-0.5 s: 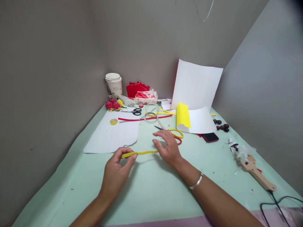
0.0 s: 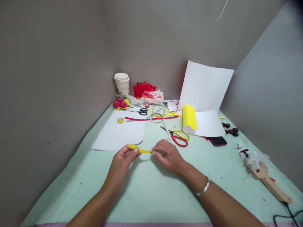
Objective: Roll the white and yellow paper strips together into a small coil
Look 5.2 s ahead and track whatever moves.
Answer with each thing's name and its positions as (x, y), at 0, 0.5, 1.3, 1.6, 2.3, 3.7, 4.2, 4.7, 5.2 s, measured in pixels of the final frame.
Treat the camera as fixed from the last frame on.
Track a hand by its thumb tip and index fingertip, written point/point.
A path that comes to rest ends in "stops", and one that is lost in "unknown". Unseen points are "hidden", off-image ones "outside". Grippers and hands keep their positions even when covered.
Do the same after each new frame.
long white and yellow paper strips: (168, 135) (168, 134) (168, 131) (167, 129) (161, 136) (160, 134) (164, 135) (162, 135) (160, 135)
left hand: (138, 148)/(139, 149) (137, 147)/(139, 152) (139, 153)/(140, 154) (141, 158)/(143, 158) (155, 174)/(159, 176) (166, 191)/(171, 191) unknown
right hand: (154, 153)/(151, 155) (152, 155)/(151, 154) (155, 150)/(154, 147) (160, 145)/(156, 141) (157, 149)/(152, 146) (159, 142)/(158, 131) (162, 138)/(162, 129) (161, 139)/(158, 132) (161, 139)/(156, 131)

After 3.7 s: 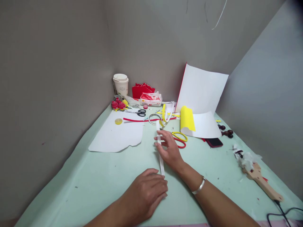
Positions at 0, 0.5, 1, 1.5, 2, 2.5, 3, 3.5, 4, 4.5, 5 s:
long white and yellow paper strips: (159, 136) (163, 136) (161, 136) (159, 137) (160, 136) (158, 137) (158, 140) (157, 144) (157, 144) (158, 144) (157, 140)
right hand: (158, 143)/(157, 132) (161, 139)/(161, 131) (159, 140)/(157, 133) (160, 141)/(154, 132) (158, 142)/(159, 143) (157, 144)/(155, 146) (159, 153)/(155, 152) (164, 179)/(159, 179) (161, 183)/(156, 182) stops

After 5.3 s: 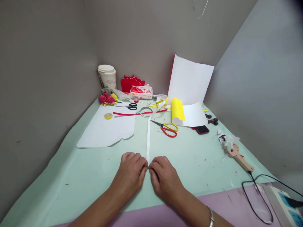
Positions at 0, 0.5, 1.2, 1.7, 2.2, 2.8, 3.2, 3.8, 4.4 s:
right hand: (154, 171)/(149, 172) (153, 171)/(148, 170) (153, 167)/(150, 168) (154, 167)/(151, 169) (154, 166)/(151, 168) (155, 167)/(151, 167) (155, 168)/(151, 169) (156, 168)/(151, 169) (159, 166)/(155, 168)

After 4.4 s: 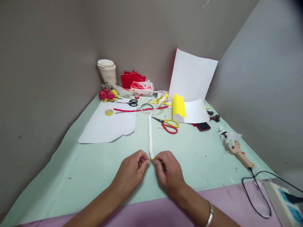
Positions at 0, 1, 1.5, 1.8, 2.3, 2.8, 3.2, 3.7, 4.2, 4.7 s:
long white and yellow paper strips: (150, 128) (143, 133) (136, 133) (135, 133) (134, 133) (134, 135) stops
left hand: (148, 160)/(148, 165) (154, 159)/(154, 168) (156, 161)/(154, 170) (156, 162)/(154, 170) (157, 164)/(153, 171) (155, 163)/(151, 172) (156, 164)/(151, 172) (156, 166)/(153, 173) (156, 167)/(153, 174) (155, 160)/(153, 169)
right hand: (160, 162)/(155, 163) (159, 166)/(154, 165) (157, 168)/(154, 168) (157, 169)/(155, 169) (157, 172)/(157, 172) (158, 170)/(156, 171) (158, 172)/(155, 172) (157, 172)/(155, 172) (155, 172)/(155, 172) (158, 166)/(155, 167)

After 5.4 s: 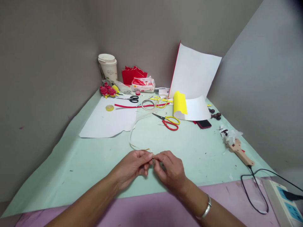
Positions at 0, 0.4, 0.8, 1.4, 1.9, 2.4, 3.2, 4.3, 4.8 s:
long white and yellow paper strips: (132, 130) (131, 130) (131, 130) (131, 130) (131, 130) (131, 131) (123, 130) stops
left hand: (154, 153)/(153, 163) (155, 155)/(152, 164) (153, 163)/(148, 170) (155, 154)/(153, 164) (154, 159)/(149, 167) (154, 152)/(152, 162) (154, 152)/(152, 163) (154, 154)/(152, 165) (154, 158)/(150, 167)
right hand: (157, 160)/(154, 160) (157, 160)/(155, 162) (155, 166)/(152, 168) (157, 160)/(154, 162) (154, 163)/(153, 164) (157, 159)/(153, 158) (157, 159)/(154, 159) (157, 159)/(154, 161) (155, 163)/(152, 165)

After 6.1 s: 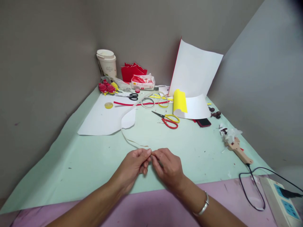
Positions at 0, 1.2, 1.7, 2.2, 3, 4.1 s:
long white and yellow paper strips: (121, 127) (122, 124) (128, 123) (126, 123) stops

